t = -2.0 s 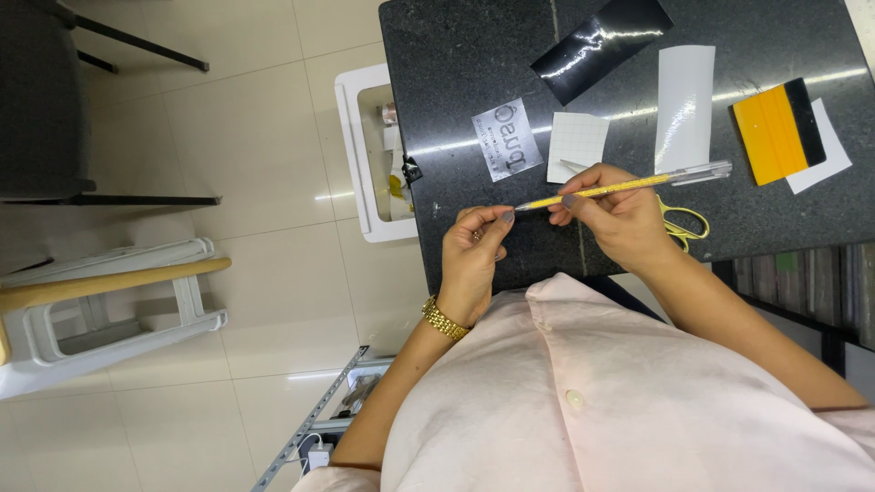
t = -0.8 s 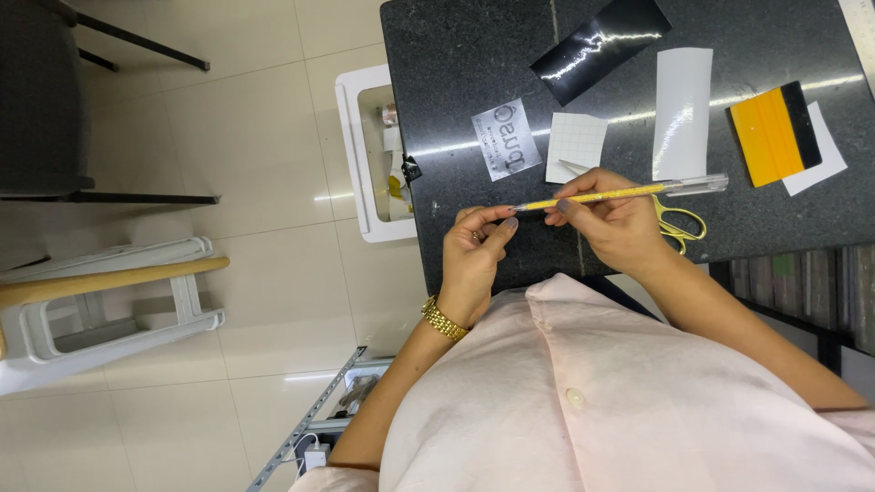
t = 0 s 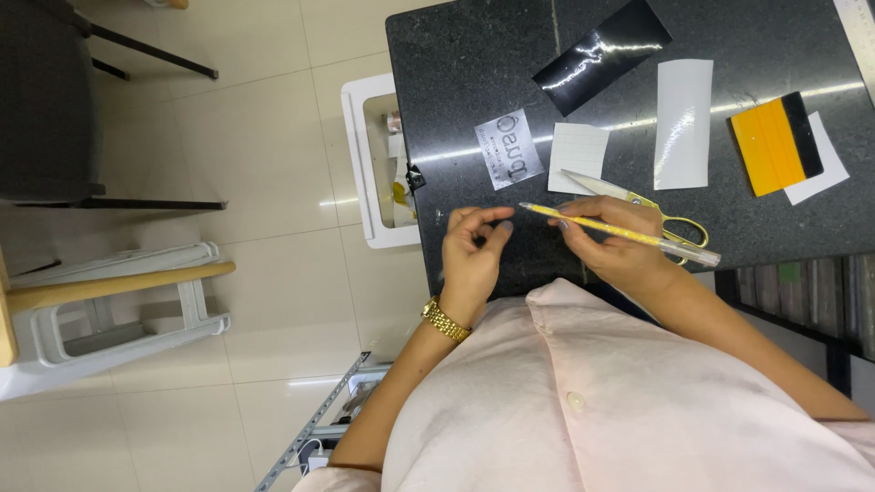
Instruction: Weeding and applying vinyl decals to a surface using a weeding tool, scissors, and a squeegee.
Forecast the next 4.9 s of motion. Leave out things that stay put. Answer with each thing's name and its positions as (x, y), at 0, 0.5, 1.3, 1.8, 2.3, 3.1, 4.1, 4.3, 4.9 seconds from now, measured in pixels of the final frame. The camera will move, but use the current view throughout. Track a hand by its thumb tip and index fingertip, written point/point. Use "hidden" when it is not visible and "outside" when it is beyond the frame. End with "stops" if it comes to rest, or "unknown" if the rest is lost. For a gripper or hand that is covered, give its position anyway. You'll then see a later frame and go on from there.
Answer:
yellow weeding pen: (619, 232) (643, 194) (602, 155) stops
clear decal with black lettering: (509, 149) (504, 156) (501, 175) stops
left hand: (506, 226)/(508, 210) (466, 167)/(487, 151) (528, 235)/(525, 215) (536, 238)/(522, 207) stops
right hand: (559, 218)/(561, 215) (588, 184)/(587, 175) (555, 181)/(551, 180) stops

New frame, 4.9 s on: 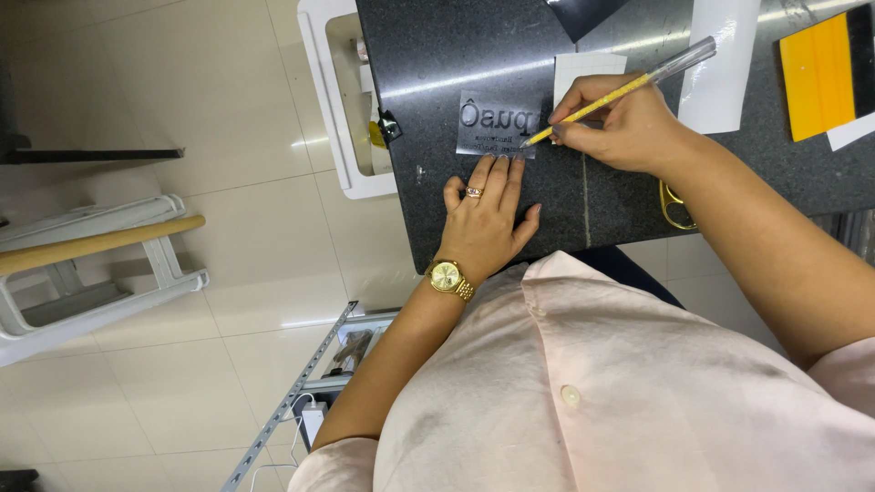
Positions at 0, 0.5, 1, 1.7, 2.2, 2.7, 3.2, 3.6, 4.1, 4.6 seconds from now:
yellow weeding pen: (619, 93) (619, 91) (626, 84) (580, 121) (578, 117) (663, 101) (623, 191) (569, 207) (554, 203) (547, 208)
left hand: (538, 204)/(519, 160) (538, 205)/(518, 157) (542, 204)/(518, 157) (540, 212)/(517, 161) (455, 162)/(477, 128) (486, 159)/(479, 135) (484, 158)/(484, 132) (479, 157)/(483, 128) (483, 159)/(482, 129) (484, 162)/(483, 141)
right hand: (556, 130)/(554, 126) (555, 131)/(553, 127) (564, 120)/(560, 116) (543, 112)/(540, 99) (543, 110)/(535, 93) (609, 71)/(600, 38) (558, 157)/(567, 148) (511, 167)/(518, 162) (503, 158)/(505, 158) (500, 159)/(502, 163)

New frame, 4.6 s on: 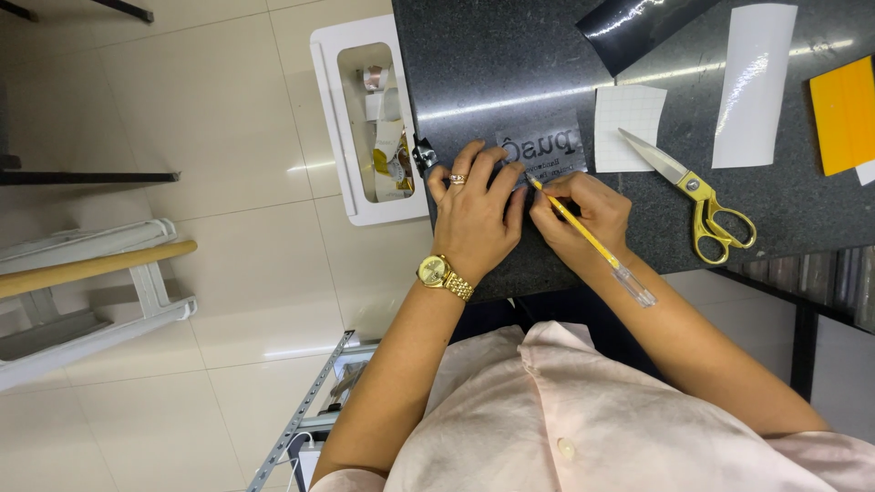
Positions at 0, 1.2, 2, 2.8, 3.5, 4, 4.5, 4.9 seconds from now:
yellow weeding pen: (589, 238) (622, 209) (604, 220) (636, 233) (580, 211) (608, 194) (576, 207) (636, 202)
clear decal with black lettering: (540, 149) (532, 142) (506, 139) (517, 198) (522, 171) (503, 160) (514, 156) (514, 151)
left hand: (522, 190)/(521, 170) (516, 192)/(523, 177) (520, 180)/(512, 180) (519, 175)/(525, 153) (507, 184)/(515, 180) (517, 193)/(518, 175) (521, 189)/(527, 179) (531, 186)/(538, 157)
right hand: (538, 187)/(542, 191) (572, 158)/(587, 154) (559, 172)/(556, 170) (593, 183)/(596, 163) (569, 165)/(548, 165) (561, 150)/(544, 142) (557, 167)/(557, 164) (585, 152)/(572, 151)

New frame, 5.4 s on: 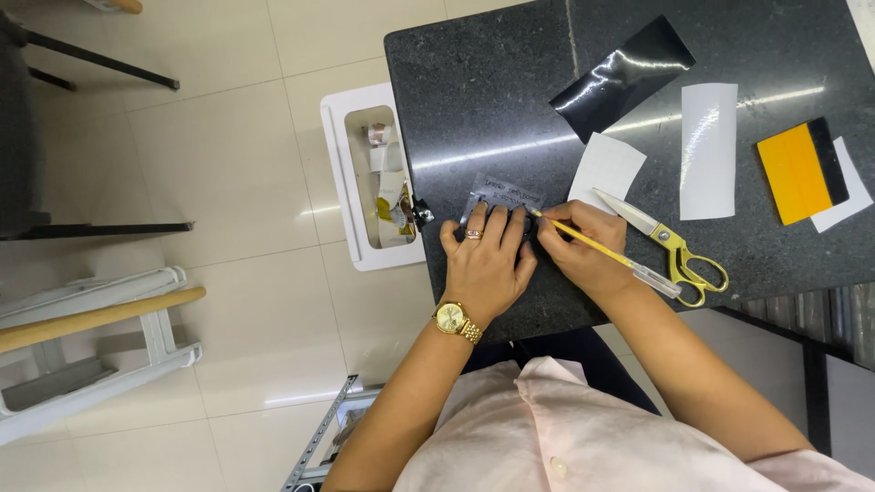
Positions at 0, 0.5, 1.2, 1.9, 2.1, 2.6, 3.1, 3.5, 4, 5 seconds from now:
yellow weeding pen: (603, 250) (592, 257) (596, 253) (619, 234) (628, 232) (453, 247) (609, 200) (657, 238) (667, 228) outside
clear decal with black lettering: (502, 206) (503, 207) (500, 208) (497, 205) (501, 202) (526, 204) (524, 225) (571, 263) (615, 256) (781, 161)
left hand: (523, 243)/(523, 211) (522, 242)/(523, 210) (520, 242)/(522, 210) (520, 242)/(522, 211) (527, 244)/(524, 215) (543, 257)/(528, 234) (536, 271)/(538, 224) (522, 245)/(563, 228) (570, 235)/(601, 223) (601, 218)/(592, 190)
right hand: (543, 213)/(542, 213) (535, 216)/(536, 223) (540, 212)/(539, 215) (549, 205)/(553, 198) (554, 200)/(557, 193) (430, 228)/(420, 225) (544, 173)/(523, 168) (610, 230)/(611, 231) (650, 229)/(663, 237) (853, 168)/outside

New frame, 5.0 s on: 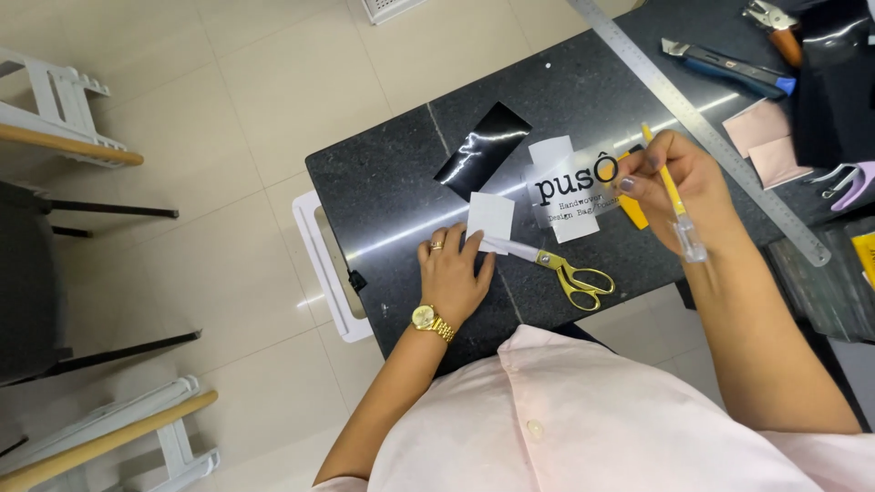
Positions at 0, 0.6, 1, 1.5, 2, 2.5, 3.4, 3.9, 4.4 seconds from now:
yellow weeding pen: (671, 191) (667, 183) (649, 178) (621, 178) (581, 191) (709, 120) (718, 149) (603, 182) (506, 229)
clear decal with black lettering: (577, 190) (577, 187) (558, 194) (531, 197) (508, 206) (623, 129) (632, 158) (536, 201) (449, 244)
white gridded backing paper: (489, 221) (480, 233) (480, 252) (480, 252) (480, 252) (483, 217) (492, 238) (449, 241) (448, 242)
left hand: (491, 254)/(481, 234) (448, 230)/(455, 222) (507, 214)/(508, 193) (493, 221)/(489, 200) (473, 231)/(469, 215) (495, 241)/(499, 227) (501, 217)/(498, 220) (411, 280)/(433, 266) (420, 255)/(417, 251)
right hand: (621, 185)/(654, 171) (615, 184)/(642, 168) (595, 188)/(627, 160) (569, 186)/(597, 162) (543, 197)/(570, 175) (678, 125)/(696, 128) (676, 155)/(711, 154) (571, 189)/(596, 181) (474, 234)/(493, 215)

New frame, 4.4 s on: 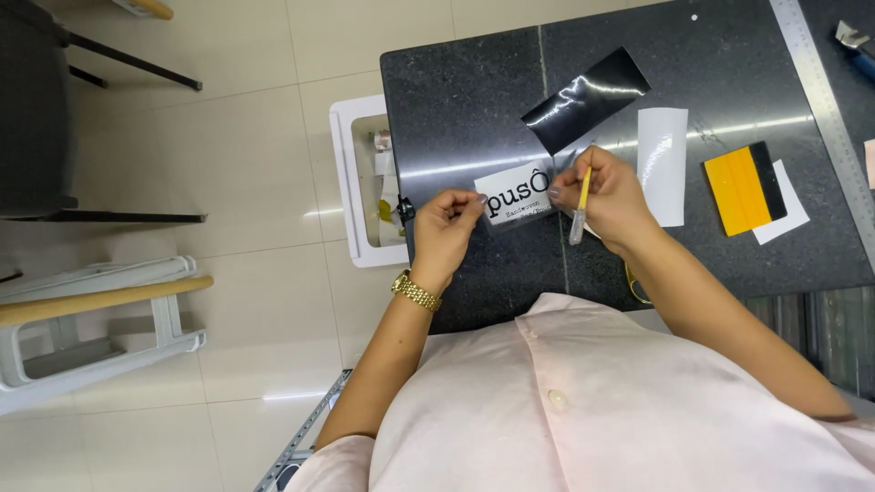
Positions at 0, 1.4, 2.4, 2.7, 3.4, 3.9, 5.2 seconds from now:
yellow weeding pen: (584, 195) (560, 194) stops
left hand: (483, 200)/(480, 194) (483, 194)/(483, 192) (482, 193)/(482, 194) (483, 193)/(481, 195) (483, 193)/(483, 195) (481, 194)/(481, 196) (510, 206)/(524, 193)
right hand: (546, 193)/(574, 177) (539, 198)/(557, 189) stops

